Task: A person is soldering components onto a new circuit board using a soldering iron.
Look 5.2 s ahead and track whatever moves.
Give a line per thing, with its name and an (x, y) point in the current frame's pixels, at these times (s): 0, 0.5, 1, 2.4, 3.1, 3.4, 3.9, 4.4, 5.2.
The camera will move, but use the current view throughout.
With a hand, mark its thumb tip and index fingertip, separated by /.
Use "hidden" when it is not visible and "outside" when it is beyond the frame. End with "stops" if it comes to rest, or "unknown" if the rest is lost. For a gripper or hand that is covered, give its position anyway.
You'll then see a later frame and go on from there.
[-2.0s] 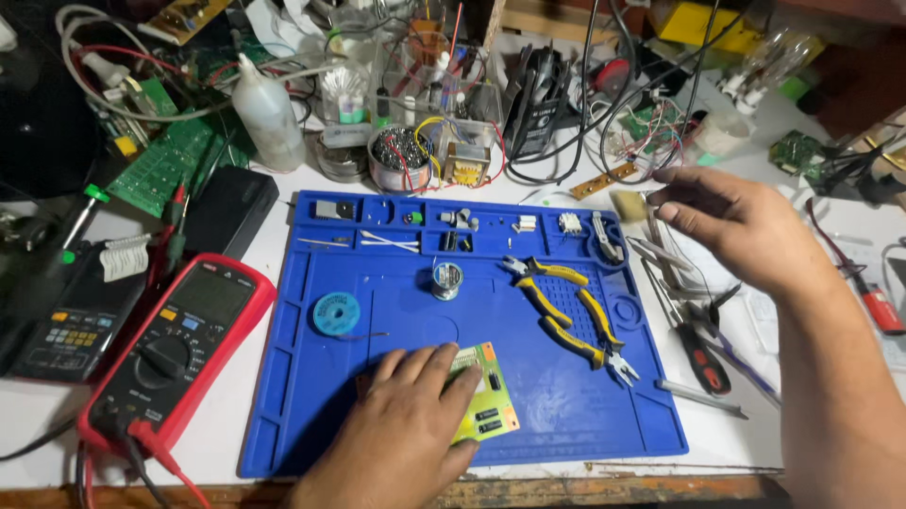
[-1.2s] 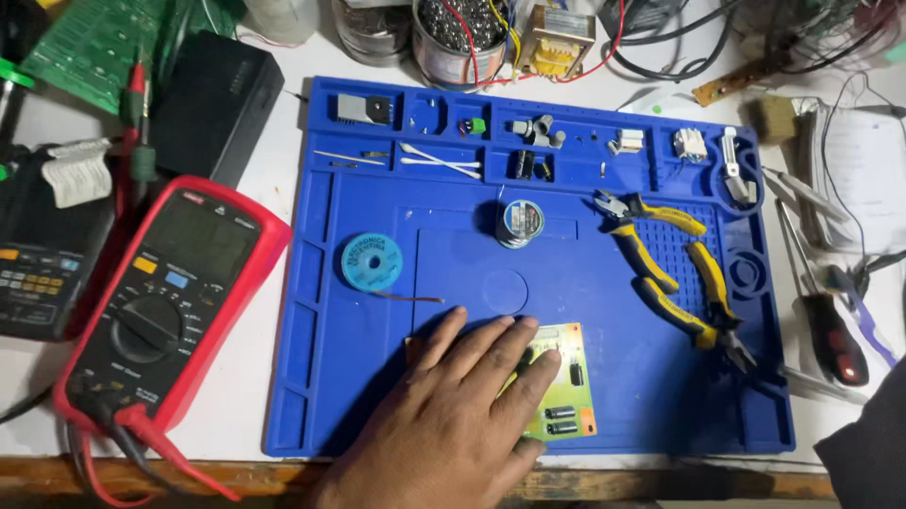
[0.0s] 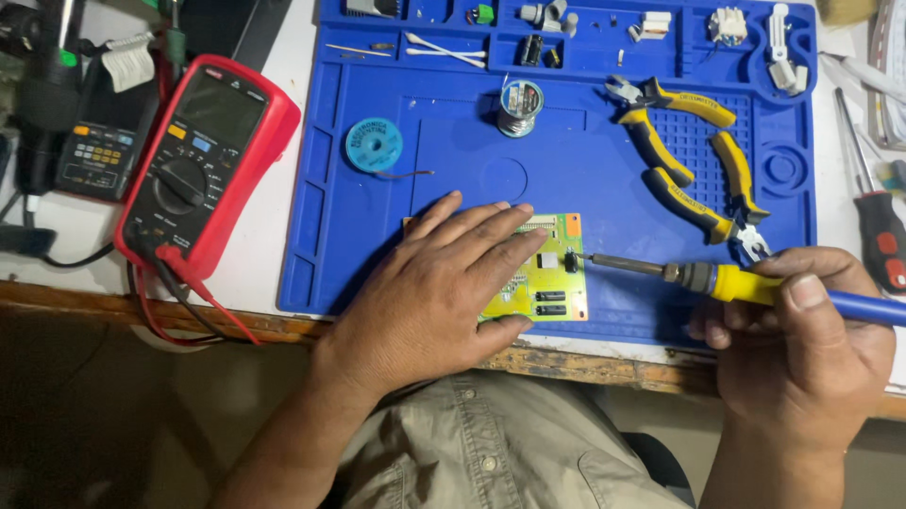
blue and yellow soldering iron: (743, 286) (745, 284) (730, 278) stops
right hand: (797, 285)/(768, 287) (788, 294)/(765, 285) (766, 275)/(746, 278) (754, 264)/(752, 276) (755, 266)/(751, 278) (758, 263)/(754, 281) (751, 266)/(749, 285) (760, 269)/(753, 280) (763, 274)/(756, 285)

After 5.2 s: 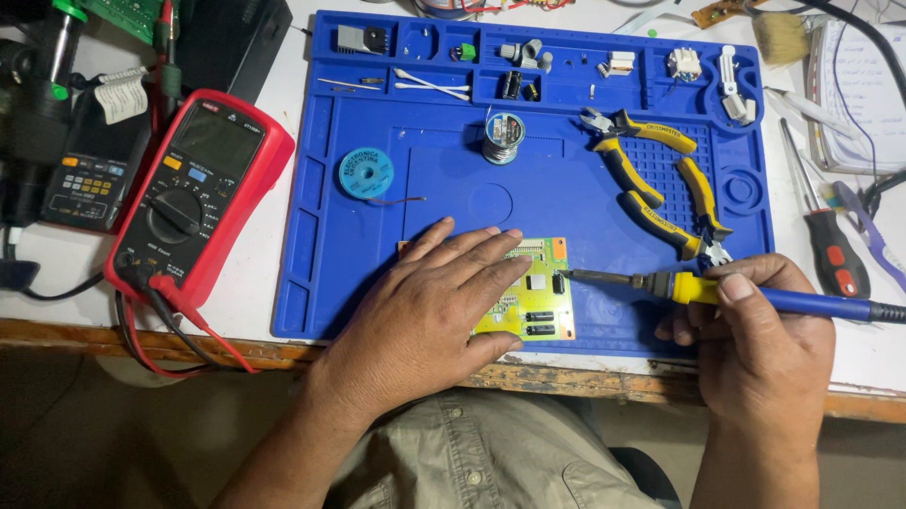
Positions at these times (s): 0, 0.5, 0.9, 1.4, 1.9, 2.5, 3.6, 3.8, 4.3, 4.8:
blue and yellow soldering iron: (701, 288) (709, 291) (708, 295) (713, 300) (691, 319) (683, 316) (679, 314) stops
left hand: (515, 351)/(527, 270) (512, 349)/(533, 278) (516, 347)/(526, 268) (527, 308)/(487, 232) (530, 333)/(517, 250) (549, 329)/(520, 252) stops
right hand: (730, 287)/(725, 297) (742, 294)/(729, 293) (743, 298)/(727, 296) (749, 305)/(731, 299) (714, 335)/(712, 316) (704, 332)/(706, 316) (701, 324)/(705, 317) (697, 329)/(702, 325) stops

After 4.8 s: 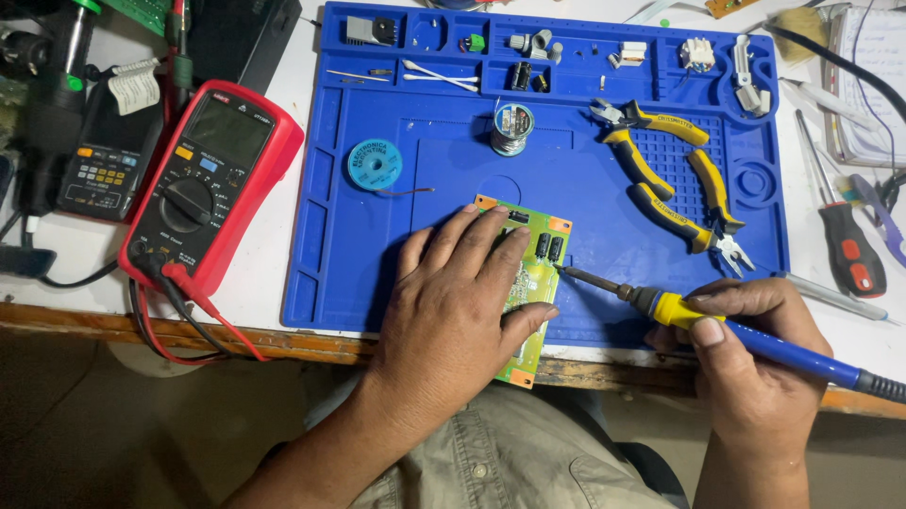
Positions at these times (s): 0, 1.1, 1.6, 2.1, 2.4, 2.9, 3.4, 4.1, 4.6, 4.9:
right hand: (706, 329)/(712, 320) (704, 330)/(708, 318) (697, 327)/(702, 323) (696, 324)/(702, 325) (696, 325)/(701, 325) (696, 333)/(703, 325) (698, 336)/(704, 325) (688, 334)/(693, 319) stops

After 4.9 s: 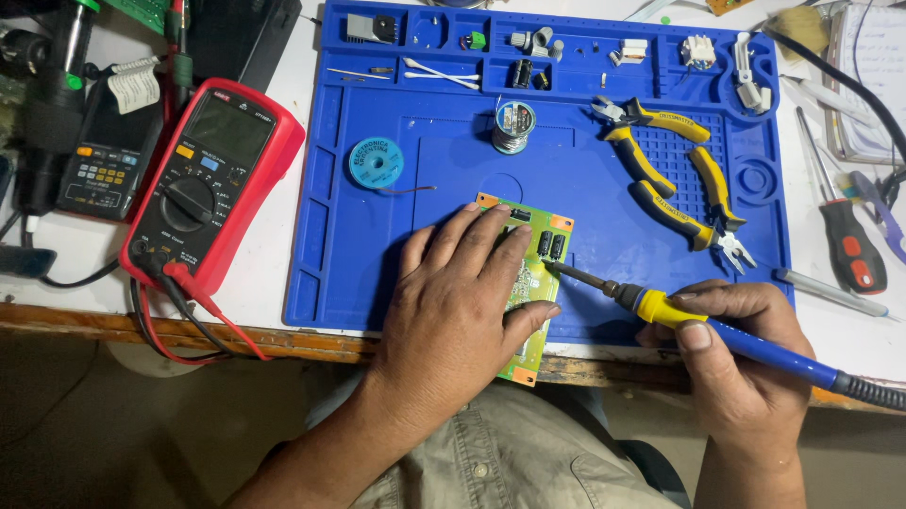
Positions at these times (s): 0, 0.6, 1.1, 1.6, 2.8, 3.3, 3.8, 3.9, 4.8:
blue and yellow soldering iron: (668, 311) (668, 310) (668, 310) (669, 311) (662, 312) (661, 313) (661, 316) (661, 314) (692, 309)
left hand: (556, 319)/(530, 239) (557, 319)/(529, 239) (556, 318)/(529, 240) (557, 318)/(529, 239) (556, 319)/(529, 240) (557, 319)/(530, 239) (557, 318)/(529, 238) (558, 318)/(529, 238) (558, 338)/(531, 240)
right hand: (692, 334)/(696, 318) (692, 331)/(695, 315) (691, 328)/(695, 318) (694, 332)/(697, 316) (684, 333)/(686, 319) (683, 335)/(684, 319) (685, 340)/(685, 322) (686, 338)/(687, 321) (722, 333)/(719, 308)

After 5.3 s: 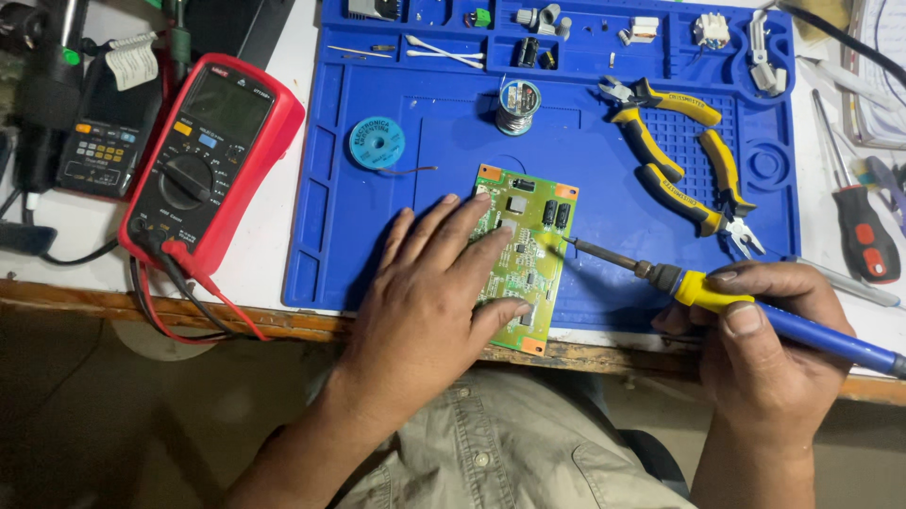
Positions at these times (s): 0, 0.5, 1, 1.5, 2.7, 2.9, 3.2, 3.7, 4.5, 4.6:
blue and yellow soldering iron: (711, 294) (710, 303) (714, 308) (723, 305) (743, 295) (743, 293) (738, 282) (707, 271) stops
yellow-green circuit board: (511, 259) (512, 246) (517, 236) (515, 236) (576, 214) (578, 234) (574, 252) (574, 264) stops
left hand: (526, 316)/(512, 239) (539, 351)/(530, 252) (520, 337)/(520, 261) (516, 234)/(529, 171) (540, 231)/(523, 185) (549, 250)/(519, 210) (534, 278)/(511, 264) (524, 283)/(520, 266) stops
right hand: (737, 315)/(730, 294) (741, 311)/(734, 300) (745, 311)/(741, 308) (758, 307)/(754, 301) (779, 305)/(767, 299) (783, 302)/(768, 296) (779, 291)/(760, 285) (739, 272)/(728, 271) (747, 269)/(733, 274) (747, 269)/(734, 274)

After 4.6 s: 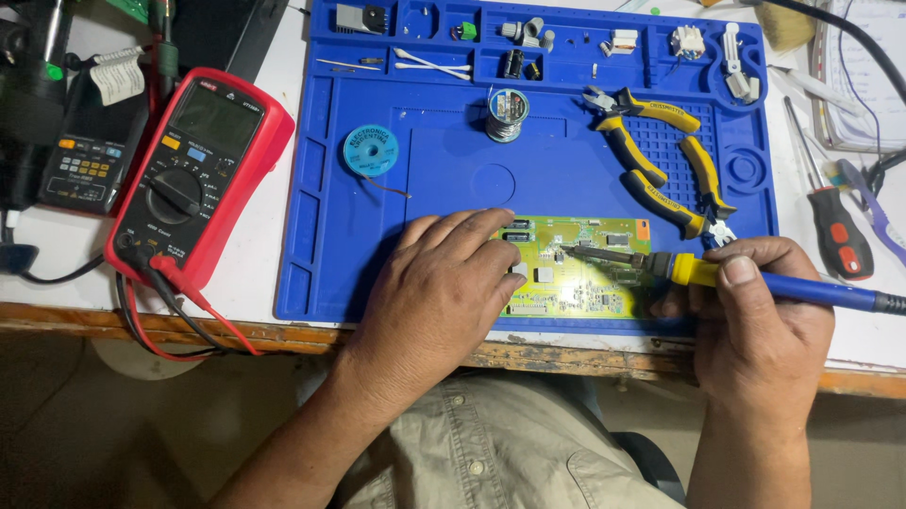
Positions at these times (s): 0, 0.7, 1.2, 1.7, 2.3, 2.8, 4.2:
blue and yellow soldering iron: (701, 271) (712, 268) (712, 265) (718, 271) (716, 270) (704, 268) outside
blue desoldering wick spool: (369, 150) (369, 150) (398, 162) (423, 189) (454, 222) hidden (421, 234)
left hand: (517, 286)/(510, 272) (444, 245)/(445, 207) (405, 191)/(420, 163) (513, 241)/(517, 239) (479, 260)/(478, 189) (525, 259)/(525, 249) (511, 11)/outside
right hand: (733, 267)/(720, 273) (751, 270)/(735, 270) (753, 267)/(735, 267) (757, 269)/(738, 270) (758, 270)/(736, 269) (741, 269)/(725, 265) outside

